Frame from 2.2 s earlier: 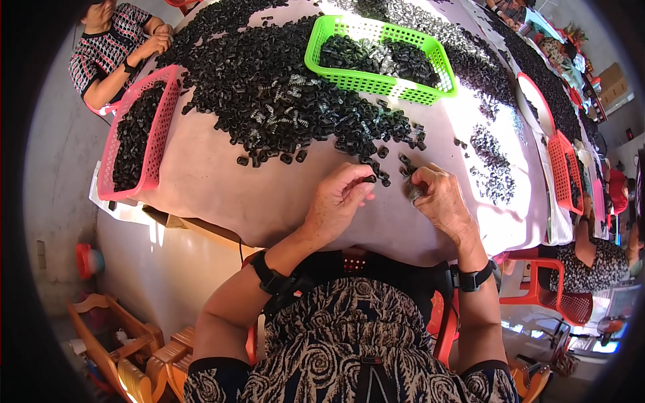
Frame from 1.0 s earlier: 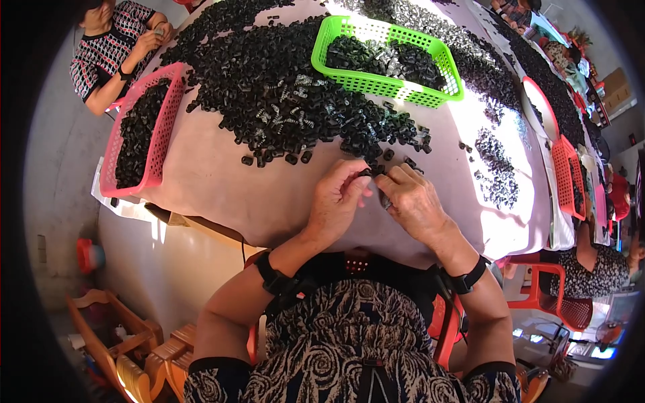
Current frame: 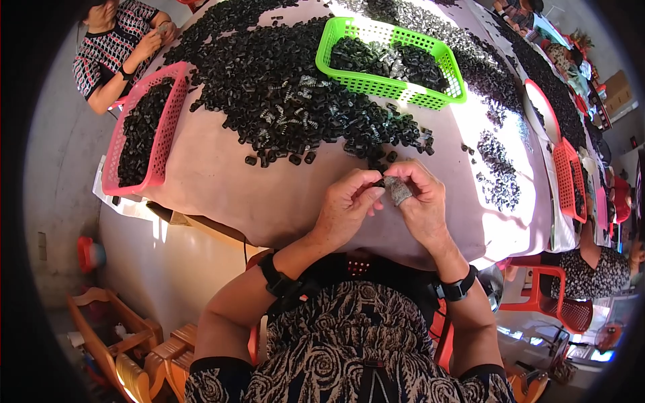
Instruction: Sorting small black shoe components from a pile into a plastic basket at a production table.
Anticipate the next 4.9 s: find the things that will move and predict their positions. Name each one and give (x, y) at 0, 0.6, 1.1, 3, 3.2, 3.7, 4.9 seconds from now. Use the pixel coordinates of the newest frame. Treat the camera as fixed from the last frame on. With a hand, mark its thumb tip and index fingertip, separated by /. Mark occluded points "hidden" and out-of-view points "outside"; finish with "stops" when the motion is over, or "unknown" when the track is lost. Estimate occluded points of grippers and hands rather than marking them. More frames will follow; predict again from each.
right hand: (392, 185)/(391, 174) (392, 188)/(390, 176) (398, 198)/(388, 177) (431, 187)/(423, 171) (427, 188)/(414, 170) (417, 178)/(406, 168) (405, 192)/(393, 174)

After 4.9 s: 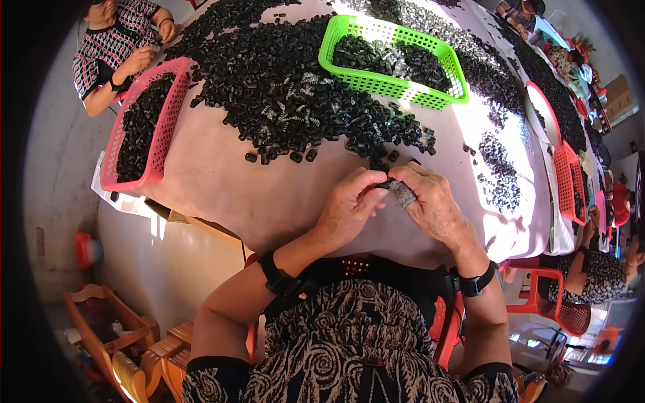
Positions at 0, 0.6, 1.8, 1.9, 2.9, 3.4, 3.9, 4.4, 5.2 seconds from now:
small black plastic shoe component: (384, 184) (389, 191) (389, 194) (390, 194) (391, 197) (392, 198) (391, 196) (397, 205) hidden
left hand: (381, 192)/(387, 181) (384, 198)/(391, 188) (383, 200)/(394, 190) (384, 201)/(395, 191) (385, 199)/(394, 190) (387, 202)/(394, 194) (387, 200)/(394, 191) (393, 214)/(401, 204) (404, 237)/(416, 220)
right hand: (407, 192)/(396, 173) (412, 206)/(403, 190) (405, 206)/(403, 193) (405, 207)/(404, 194) (410, 206)/(404, 196) (413, 206)/(408, 198) (409, 202)/(402, 206) (404, 203)/(399, 225) (402, 217)/(389, 238)

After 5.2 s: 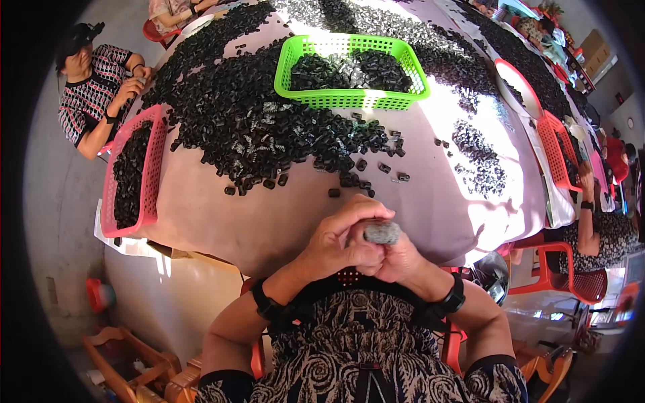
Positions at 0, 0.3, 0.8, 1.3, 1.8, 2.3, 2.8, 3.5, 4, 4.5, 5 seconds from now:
small black plastic shoe component: (403, 176) (403, 176) (403, 176) (402, 178) (382, 190) (359, 204) (356, 201) (354, 198) (349, 196) (319, 176) (316, 175)
left hand: (377, 244)/(387, 226) (356, 230)/(371, 213) (336, 197)/(345, 188) (354, 205)/(358, 198) (365, 213)/(370, 205) (357, 208)/(368, 204) (355, 207)/(363, 197) (354, 204)/(360, 193) (351, 202)/(355, 191) (322, 183)/(323, 171) (317, 181)/(320, 171)
right hand: (373, 224)/(366, 247) (349, 230)/(358, 247) (404, 118)/(405, 129) (415, 184)/(404, 168) (380, 225)/(363, 199) (395, 197)/(392, 185) (405, 180)/(394, 168) (376, 198)/(361, 186) (367, 201)/(358, 188) (379, 170)/(363, 157) (383, 183)/(361, 164)

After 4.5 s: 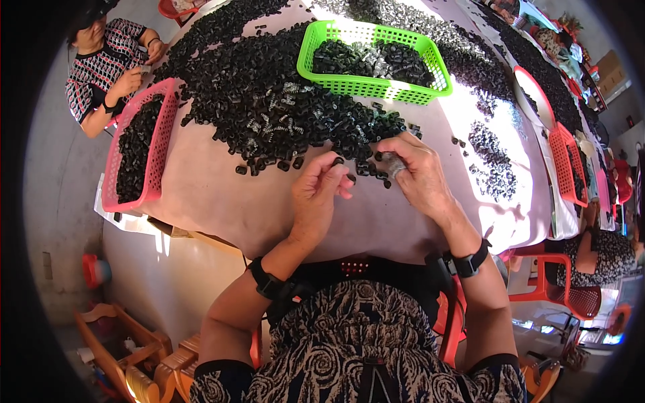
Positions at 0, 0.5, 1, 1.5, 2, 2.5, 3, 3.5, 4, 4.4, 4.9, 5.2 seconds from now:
small black plastic shoe component: (338, 161) (335, 161) (340, 164) (347, 168) (360, 176) (363, 178) (376, 190) (374, 193) (378, 197) (378, 199) (384, 201) (385, 211)
left hand: (340, 169)/(341, 157) (335, 166)/(338, 156) (342, 170)/(343, 159) (349, 175)/(351, 163) (360, 182)/(364, 171) (365, 186)/(366, 176) unknown
right hand: (398, 161)/(384, 146) (400, 175)/(380, 153) (421, 168)/(415, 153) (392, 165)/(384, 156) (382, 172)/(372, 162) (387, 182)/(373, 166) (397, 191)/(387, 178) (395, 198)/(385, 184) (398, 203)/(390, 190) (397, 202)/(396, 192) (402, 204)/(400, 195) (404, 221)/(400, 208)

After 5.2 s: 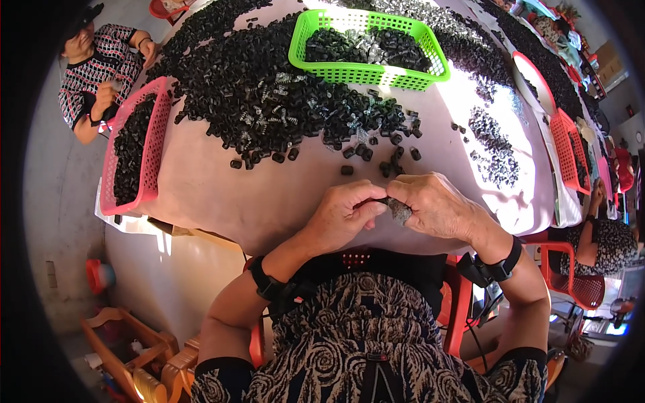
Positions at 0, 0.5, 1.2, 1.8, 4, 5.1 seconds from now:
small black plastic shoe component: (384, 200) (386, 200) (387, 208) (393, 220) hidden hidden
left hand: (380, 206)/(388, 198) (376, 201)/(386, 194) (383, 211)/(389, 203) (393, 229)/(402, 214) (360, 180)/(363, 179) (356, 173)/(360, 167)
right hand: (404, 211)/(399, 197) (402, 207)/(398, 199) (399, 211)/(396, 218) (392, 216)/(408, 234) (441, 153)/(446, 147) (416, 175)/(408, 164)

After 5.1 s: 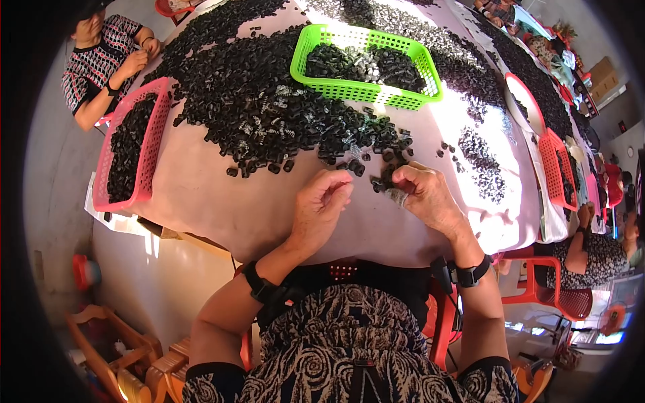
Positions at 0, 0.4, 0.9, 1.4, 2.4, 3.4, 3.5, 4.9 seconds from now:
small black plastic shoe component: hidden hidden hidden (365, 190) (327, 162) (345, 171) (345, 171) (352, 176)
left hand: (349, 187)/(353, 182) (352, 193)/(356, 184) (355, 197)/(360, 186) (365, 200)/(368, 182) (326, 166)/(331, 157) (343, 177)/(346, 167) (344, 178)/(347, 167) (348, 183)/(353, 170)
right hand: (406, 191)/(398, 180) (399, 193)/(397, 185) (392, 193)/(392, 184) (368, 195)/(377, 190) (374, 175)/(361, 161) (363, 171)/(355, 162) (362, 171)/(354, 162) (375, 180)/(366, 165)

